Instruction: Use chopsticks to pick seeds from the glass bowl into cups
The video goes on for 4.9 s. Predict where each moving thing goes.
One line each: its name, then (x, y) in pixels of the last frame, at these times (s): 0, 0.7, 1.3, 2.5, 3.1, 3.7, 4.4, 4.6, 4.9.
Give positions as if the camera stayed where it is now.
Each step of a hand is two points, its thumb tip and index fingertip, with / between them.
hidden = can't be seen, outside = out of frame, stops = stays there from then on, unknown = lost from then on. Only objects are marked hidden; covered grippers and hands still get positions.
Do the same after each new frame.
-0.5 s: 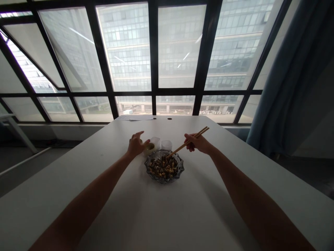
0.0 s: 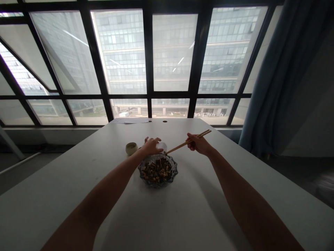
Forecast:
pair of wooden chopsticks: (188, 142) (188, 138) (182, 147) (172, 147) (176, 149) (179, 146) (185, 136) (183, 138) (179, 141)
left hand: (162, 150)/(162, 141) (163, 151)/(161, 139) (159, 149)/(157, 145) (144, 160)/(137, 166) (144, 160)/(137, 166) (140, 154)/(137, 153) (141, 159)/(141, 146) stops
right hand: (187, 133)/(187, 141) (189, 129)/(187, 138) (175, 139)/(179, 150) (165, 141)/(169, 150) (167, 146)/(173, 153) (174, 138)/(178, 148) (187, 124)/(184, 135) (181, 128)/(180, 138) (170, 136)/(173, 145)

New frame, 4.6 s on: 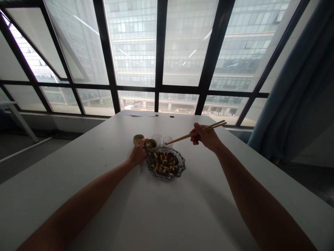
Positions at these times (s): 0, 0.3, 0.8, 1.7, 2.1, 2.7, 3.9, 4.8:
pair of wooden chopsticks: (195, 133) (192, 136) (195, 132) (198, 130) (194, 129) (156, 134) (177, 135) (180, 147)
left hand: (148, 151)/(149, 139) (148, 150)/(148, 139) (148, 151)/(149, 140) (141, 145)/(138, 144) (142, 144)/(139, 143) (144, 145)/(138, 140) (144, 145)/(138, 140) (143, 142)/(140, 144)
right hand: (194, 123)/(191, 133) (184, 130)/(183, 140) (195, 122)/(191, 133) (203, 117)/(197, 128) (199, 117)/(193, 128) (149, 130)/(153, 137) (170, 127)/(172, 138) (170, 142)/(178, 152)

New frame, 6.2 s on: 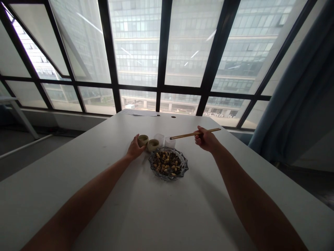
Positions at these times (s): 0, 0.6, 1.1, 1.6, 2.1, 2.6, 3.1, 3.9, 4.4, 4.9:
pair of wooden chopsticks: (195, 134) (196, 132) (177, 129) (160, 134) (159, 137) (186, 140) (181, 142) (179, 146) (183, 142) (192, 135)
small green ceramic cup: (143, 141) (142, 141) (141, 140) (142, 140) (141, 140) (141, 141) (142, 141) (148, 136) stops
left hand: (145, 146)/(139, 134) (146, 145)/(139, 137) (144, 145)/(138, 135) (146, 145)/(139, 135) (146, 145)/(139, 136) (146, 145)/(139, 135) (146, 144)/(139, 137) (151, 145)/(148, 140) (151, 152)/(151, 138) (150, 151)/(151, 138)
right hand: (197, 126)/(197, 132) (191, 124)/(189, 134) (177, 119)/(171, 129) (153, 130)/(156, 137) (153, 135)/(156, 141) (180, 132)/(180, 143) (174, 137)/(175, 146) (170, 144)/(174, 151) (178, 135)/(178, 145) (195, 123)/(189, 134)

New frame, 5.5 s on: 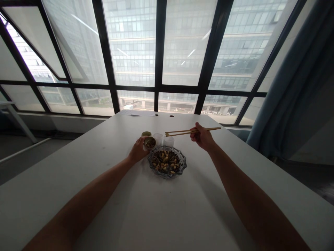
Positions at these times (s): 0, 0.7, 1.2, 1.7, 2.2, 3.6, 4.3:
pair of wooden chopsticks: (193, 131) (179, 137) (183, 139) (182, 140) (184, 138) stops
right hand: (195, 119)/(191, 130) (176, 130)/(173, 137) (178, 131)/(179, 142) (175, 135)/(177, 143) (179, 130)/(179, 140) (179, 130)/(181, 141) (178, 132)/(181, 142)

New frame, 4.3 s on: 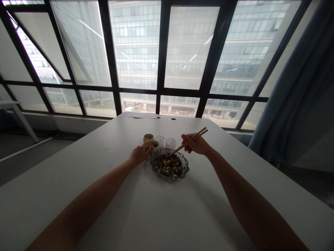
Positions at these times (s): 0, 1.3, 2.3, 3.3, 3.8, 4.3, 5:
pair of wooden chopsticks: (188, 142) (196, 148) (194, 141) (193, 141) (192, 142) (195, 140) (195, 142)
right hand: (181, 135)/(183, 146) (196, 140)/(198, 146) (188, 135)/(188, 145) (189, 134)/(189, 143) (186, 135)/(187, 144) (191, 133)/(190, 141) (193, 134)/(192, 142)

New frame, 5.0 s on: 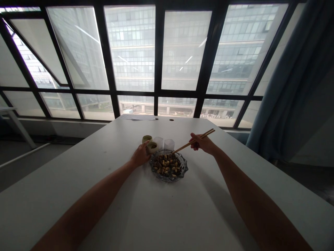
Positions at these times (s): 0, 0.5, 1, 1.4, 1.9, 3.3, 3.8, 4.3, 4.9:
pair of wooden chopsticks: (193, 142) (194, 139) (197, 135) (197, 136) (197, 136) (210, 133) (198, 136) (196, 136) (191, 142)
left hand: (151, 153)/(150, 141) (149, 154)/(150, 140) (150, 153)/(150, 140) (151, 153)/(150, 141) (152, 152)/(150, 142) (168, 145)/(172, 134) (171, 146)/(170, 133) (169, 146)/(168, 138) (153, 157)/(147, 161)
right hand: (191, 134)/(190, 142) (193, 130)/(191, 138) (198, 125)/(196, 134) (197, 126)/(195, 134) (197, 126)/(195, 135) (213, 124)/(210, 132) (198, 127)/(193, 135) (197, 126)/(192, 135) (184, 136)/(186, 145)

